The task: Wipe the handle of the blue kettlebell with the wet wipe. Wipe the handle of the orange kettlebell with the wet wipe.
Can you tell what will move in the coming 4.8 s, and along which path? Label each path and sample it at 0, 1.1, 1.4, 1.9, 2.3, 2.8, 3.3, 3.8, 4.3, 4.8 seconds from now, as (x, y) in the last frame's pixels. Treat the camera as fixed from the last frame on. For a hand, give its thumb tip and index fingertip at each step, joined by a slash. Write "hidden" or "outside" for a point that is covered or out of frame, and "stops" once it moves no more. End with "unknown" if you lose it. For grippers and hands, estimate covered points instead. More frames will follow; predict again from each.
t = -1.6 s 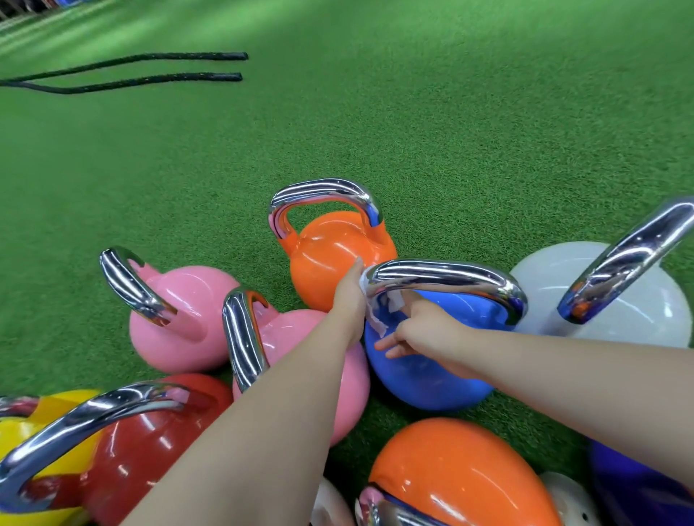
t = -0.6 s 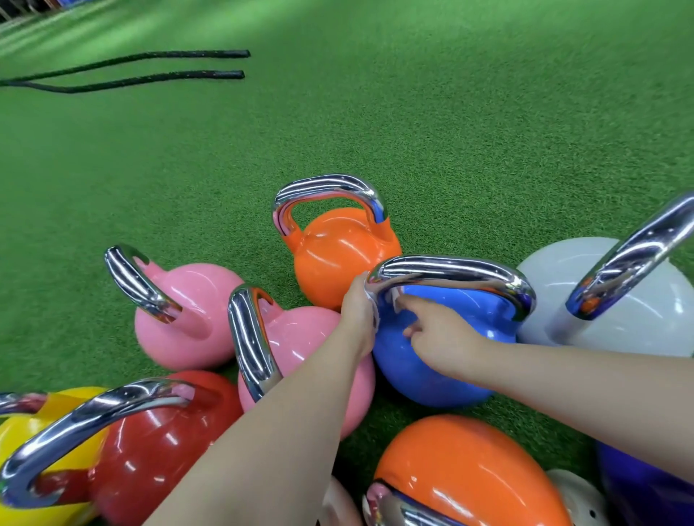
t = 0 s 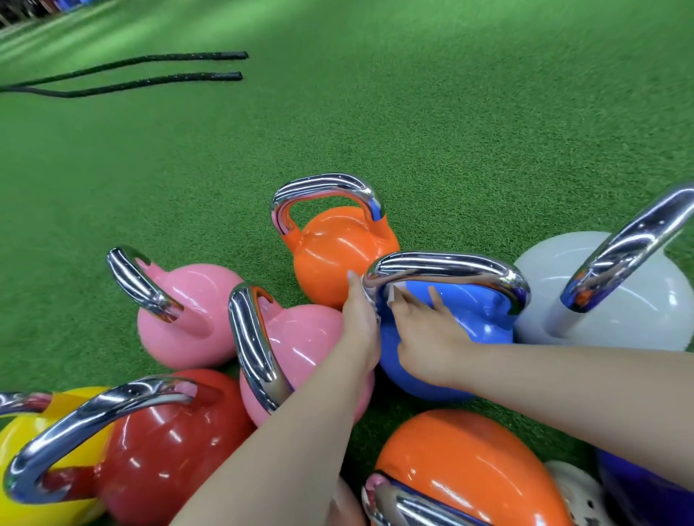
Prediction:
white wet wipe: (384, 297) (381, 274) (391, 285) (389, 279) (381, 283) (382, 305) (386, 316) (389, 320) (380, 320) (407, 514)
left hand: (354, 274)/(385, 284) (368, 275)/(368, 263) (400, 310)/(374, 271) (376, 286)/(381, 253) (385, 284)/(373, 243) (385, 301)/(387, 296) (392, 304)/(399, 302) (389, 307)/(396, 305) (393, 314)/(389, 296) (377, 464)/(361, 517)
right hand: (405, 333)/(392, 278) (412, 332)/(384, 293) (406, 340)/(393, 331) (411, 324)/(380, 285) (401, 335)/(384, 284) (415, 313)/(387, 286) (405, 317)/(389, 299) (399, 307)/(395, 312) (402, 349)/(374, 345) (424, 502)/(408, 469)

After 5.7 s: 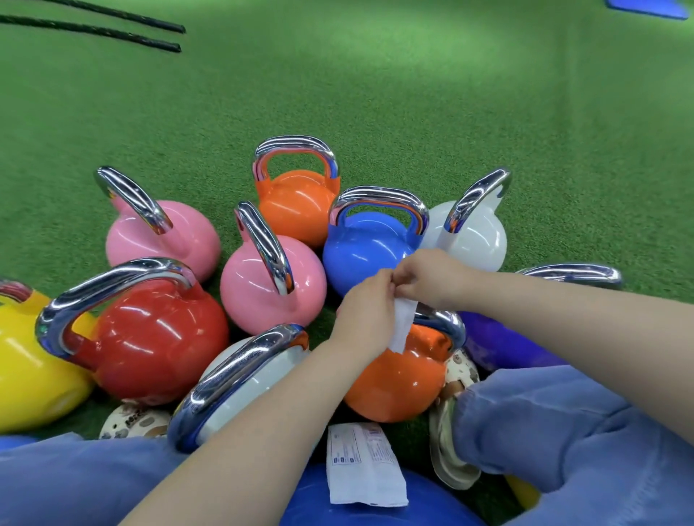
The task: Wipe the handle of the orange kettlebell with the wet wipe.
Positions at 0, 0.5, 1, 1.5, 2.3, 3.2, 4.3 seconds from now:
white wet wipe: (401, 320) (387, 318) (360, 319) (376, 304) (349, 332) (368, 345) (355, 329)
left hand: (388, 283)/(394, 281) (377, 284)/(381, 298) (338, 301)/(343, 286) (365, 278)/(373, 292) (335, 303)/(351, 305) (327, 317)/(346, 311) (328, 318)/(357, 325)
right hand: (393, 285)/(399, 293) (378, 286)/(375, 290) (347, 294)/(352, 295) (369, 283)/(368, 293) (341, 287)/(347, 314) (332, 307)/(324, 328) (343, 347)/(333, 330)

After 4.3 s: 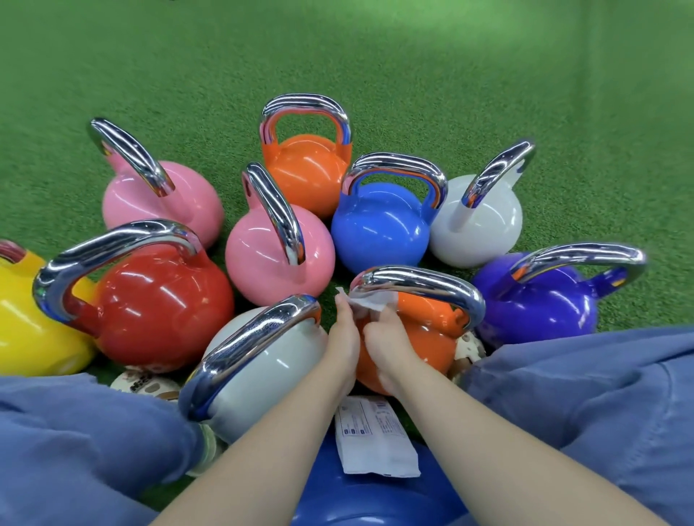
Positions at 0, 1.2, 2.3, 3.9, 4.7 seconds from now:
white wet wipe: (369, 303) (386, 282) (381, 289) (393, 293) (367, 286)
left hand: (341, 291)/(370, 299) (370, 273)/(364, 252) (356, 284)/(361, 262) (368, 267)/(388, 281) (360, 305)/(367, 278)
right hand: (356, 321)/(346, 303) (375, 330)/(364, 280) (375, 293)/(371, 272) (376, 273)/(386, 299) (370, 283)/(383, 289)

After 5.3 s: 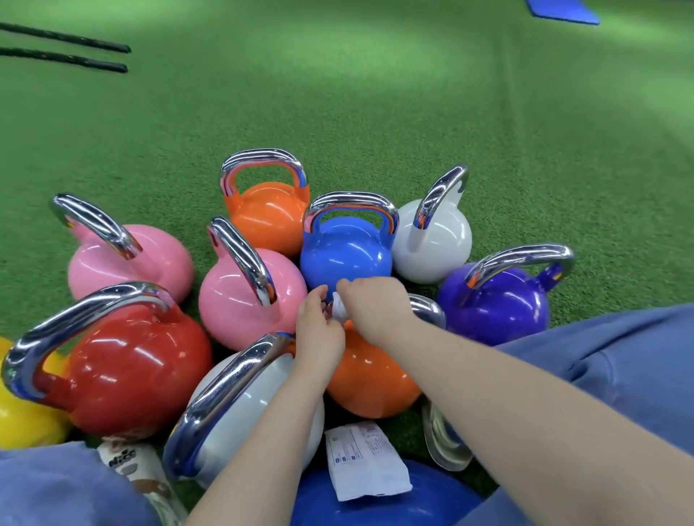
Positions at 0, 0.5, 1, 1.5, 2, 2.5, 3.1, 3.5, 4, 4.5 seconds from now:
white wet wipe: (339, 307) (386, 307) (361, 303) (351, 295) (341, 287) (373, 292) (413, 297) (406, 302) (378, 313) (342, 325)
left hand: (332, 319)/(324, 288) (327, 317)/(325, 283) (330, 309)/(324, 274) (335, 304)/(339, 272) (350, 327)/(336, 295) (344, 299)/(343, 281) (412, 357)/(398, 333) (398, 297)/(391, 290) (369, 309)/(359, 302) (314, 305)/(313, 302)
right hand: (353, 311)/(355, 301) (384, 319)/(388, 305) (363, 300)/(365, 287) (353, 315)/(353, 295) (359, 323)/(360, 307) (350, 311)/(346, 289) (432, 336)/(441, 288) (389, 323)/(401, 286) (377, 282)/(367, 284) (325, 317)/(340, 320)

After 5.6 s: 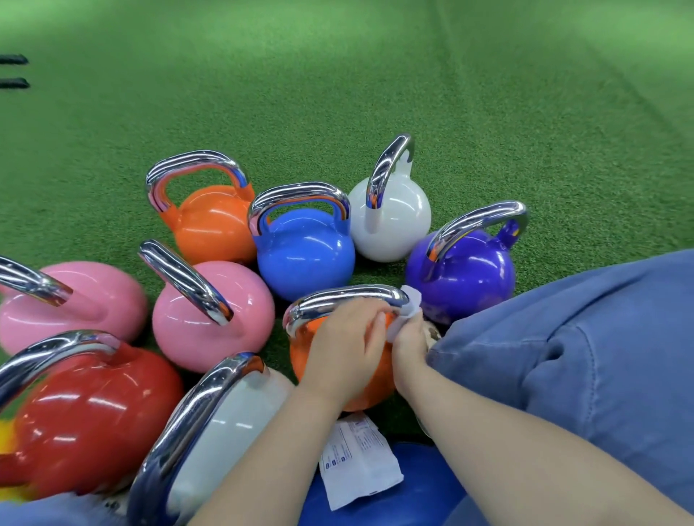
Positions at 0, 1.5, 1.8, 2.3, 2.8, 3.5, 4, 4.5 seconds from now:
white wet wipe: (406, 308) (394, 321) (393, 333) (398, 308) (345, 296) (361, 292) (350, 303) (332, 287)
left hand: (380, 311)/(389, 310) (358, 352)/(367, 332) (348, 353)/(355, 332) (344, 352)/(353, 337) (347, 337)/(357, 340) (334, 318)/(338, 306) (335, 311)/(336, 295) (376, 315)/(374, 279)
right hand: (415, 305)/(404, 315) (372, 314)/(381, 304) (379, 313)/(382, 329) (388, 300)/(391, 302) (349, 286)/(353, 296) (357, 284)/(363, 292) (346, 318)/(339, 290) (378, 298)/(374, 286)

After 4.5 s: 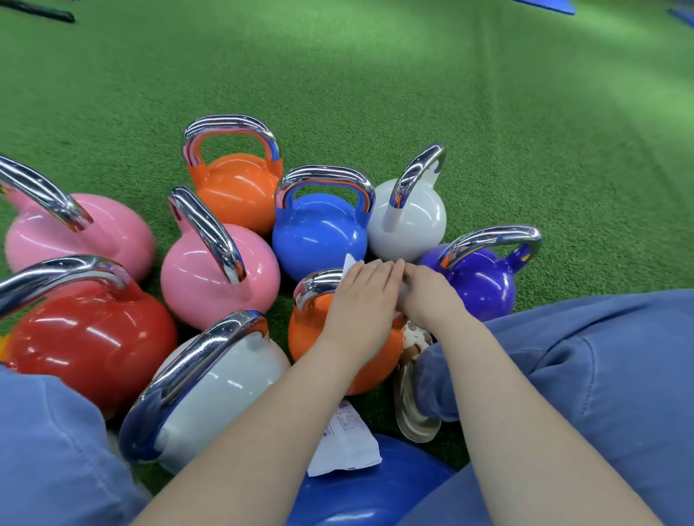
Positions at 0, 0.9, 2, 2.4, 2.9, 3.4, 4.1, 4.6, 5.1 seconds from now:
white wet wipe: (350, 267) (345, 280) (361, 282) (343, 281) (311, 291) (307, 299) (406, 304) (358, 284) (361, 284)
left hand: (388, 301)/(391, 268) (331, 289)/(337, 269) (336, 287)/(343, 268) (325, 288)/(329, 268) (318, 296)/(316, 285) (318, 303)/(310, 292) (389, 292)/(396, 275) (341, 291)/(352, 286) (353, 281)/(352, 258)
right hand: (390, 287)/(387, 277) (365, 290)/(358, 277) (366, 286)/(353, 263) (355, 290)/(351, 254) (366, 293)/(406, 251) (360, 322)/(371, 319) (450, 275)/(453, 246) (354, 294)/(359, 281) (358, 299)/(360, 290)

